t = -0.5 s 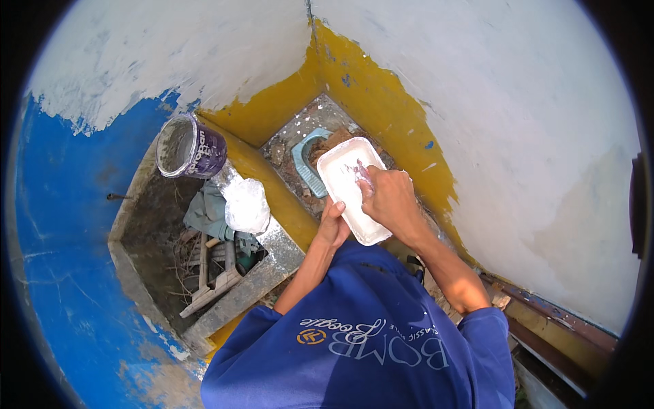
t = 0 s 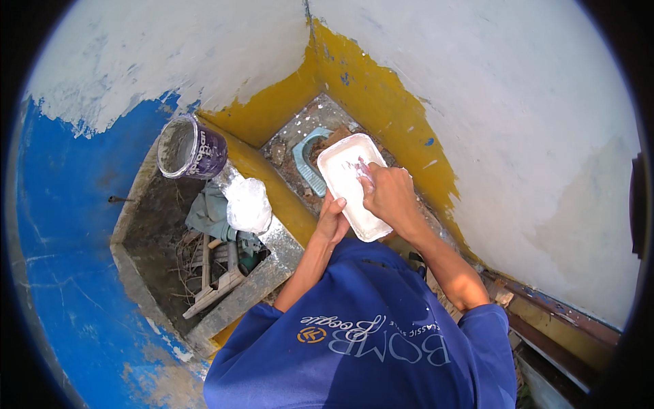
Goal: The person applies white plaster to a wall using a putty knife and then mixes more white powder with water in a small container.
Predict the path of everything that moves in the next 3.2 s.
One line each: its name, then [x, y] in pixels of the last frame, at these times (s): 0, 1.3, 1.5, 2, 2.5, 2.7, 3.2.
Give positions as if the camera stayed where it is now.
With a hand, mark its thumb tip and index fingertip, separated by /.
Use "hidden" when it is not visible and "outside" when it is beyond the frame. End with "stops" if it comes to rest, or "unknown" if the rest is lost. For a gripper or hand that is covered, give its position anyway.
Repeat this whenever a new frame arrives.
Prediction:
putty knife with reddish handle: [364, 171] [359, 180] [355, 178] [347, 173] [356, 170] [356, 171] [346, 171]
right hand: [364, 183]/[369, 178] [360, 189]/[367, 187] [356, 188]/[362, 184] [351, 179]/[356, 178] [354, 181]/[362, 178] [354, 180]/[362, 177] [348, 180]/[355, 177]

